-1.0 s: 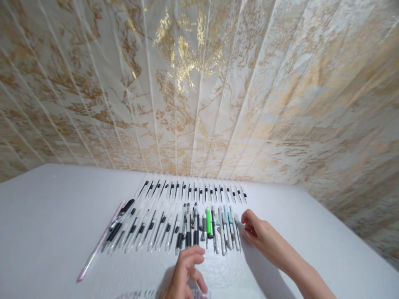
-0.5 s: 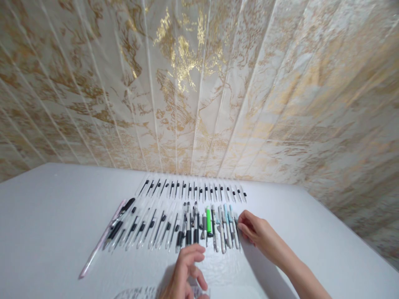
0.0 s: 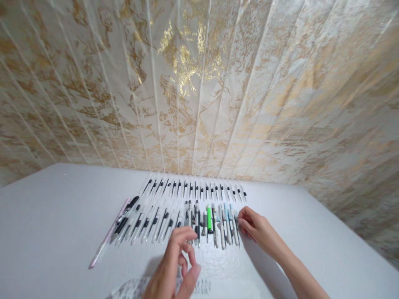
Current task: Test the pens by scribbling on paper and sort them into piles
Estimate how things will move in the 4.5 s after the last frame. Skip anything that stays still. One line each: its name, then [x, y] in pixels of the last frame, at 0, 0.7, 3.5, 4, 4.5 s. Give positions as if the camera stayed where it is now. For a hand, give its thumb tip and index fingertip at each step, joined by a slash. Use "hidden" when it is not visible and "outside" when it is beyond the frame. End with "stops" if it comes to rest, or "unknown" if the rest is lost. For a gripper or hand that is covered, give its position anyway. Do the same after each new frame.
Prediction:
pink pen: [109, 233] [90, 235] hidden hidden hidden
left hand: [190, 248]/[190, 232] [85, 246]/[78, 260] unknown

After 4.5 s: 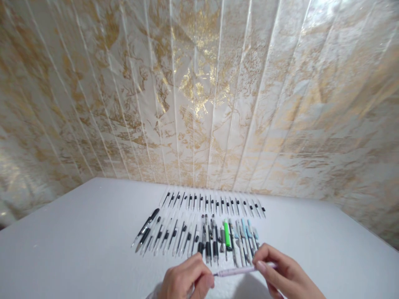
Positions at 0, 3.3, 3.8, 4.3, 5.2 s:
scribbled sheet of paper: outside outside outside [209, 294] outside

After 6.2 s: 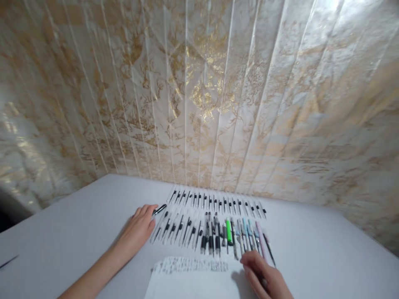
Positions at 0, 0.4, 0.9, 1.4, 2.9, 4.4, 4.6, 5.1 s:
black retractable pen: [156, 213] [154, 214] [151, 215] [152, 219] [243, 270] [254, 281] [247, 290] [244, 294]
left hand: [151, 217]/[158, 208] [148, 220]/[150, 221] [142, 221]/[146, 221] unknown
right hand: [246, 265]/[241, 269] [246, 266]/[241, 270] [245, 269]/[239, 271] [243, 272]/[237, 270] [251, 262]/[248, 268] [270, 286]/[262, 290] [260, 291]/[249, 293] [250, 297]/outside

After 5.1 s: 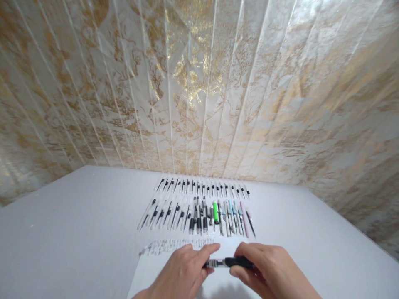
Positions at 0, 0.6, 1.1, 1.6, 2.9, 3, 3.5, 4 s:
black retractable pen: [226, 262] [225, 249] [227, 250] [222, 247] [219, 241] [218, 243] [219, 244] [221, 234]
left hand: [206, 266]/[221, 248] [206, 249]/[205, 252] [209, 251]/[207, 259] [206, 245]/[205, 246] [200, 244]/[200, 243] [200, 245]/[201, 243] [201, 243]/[201, 246] [205, 241]/[207, 237]
right hand: [231, 264]/[238, 274] [238, 252]/[247, 262] [239, 253]/[246, 262] [236, 244]/[237, 261] [236, 240]/[239, 247] [237, 236]/[242, 255] [236, 234]/[247, 255] [242, 229]/[241, 239]

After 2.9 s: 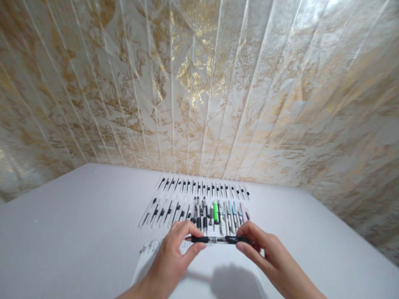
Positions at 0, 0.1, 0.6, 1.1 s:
left hand: [200, 243]/[200, 241] [200, 243]/[201, 242] [201, 242]/[201, 245] [205, 240]/[207, 236]
right hand: [235, 240]/[238, 247] [236, 236]/[241, 255] [236, 234]/[246, 255] [242, 229]/[241, 239]

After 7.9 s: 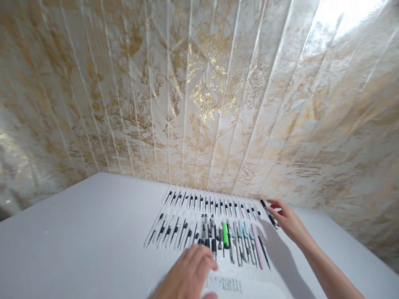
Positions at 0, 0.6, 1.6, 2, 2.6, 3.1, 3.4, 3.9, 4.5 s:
clear pen barrel: [152, 230] hidden hidden [153, 240] [219, 284] [224, 289] [226, 291] [196, 279] [204, 293]
black ink refill: [153, 233] hidden hidden [154, 249] [250, 254] [251, 261] [235, 278] [206, 286] [211, 283]
right hand: [268, 207]/[266, 203] [278, 243]/[272, 236] [278, 244]/[272, 238] [264, 246]/[254, 238] [275, 230]/[271, 246] [276, 240]/[270, 256] [246, 259]/[242, 267] [225, 281]/[220, 293] [231, 286]/[227, 288]

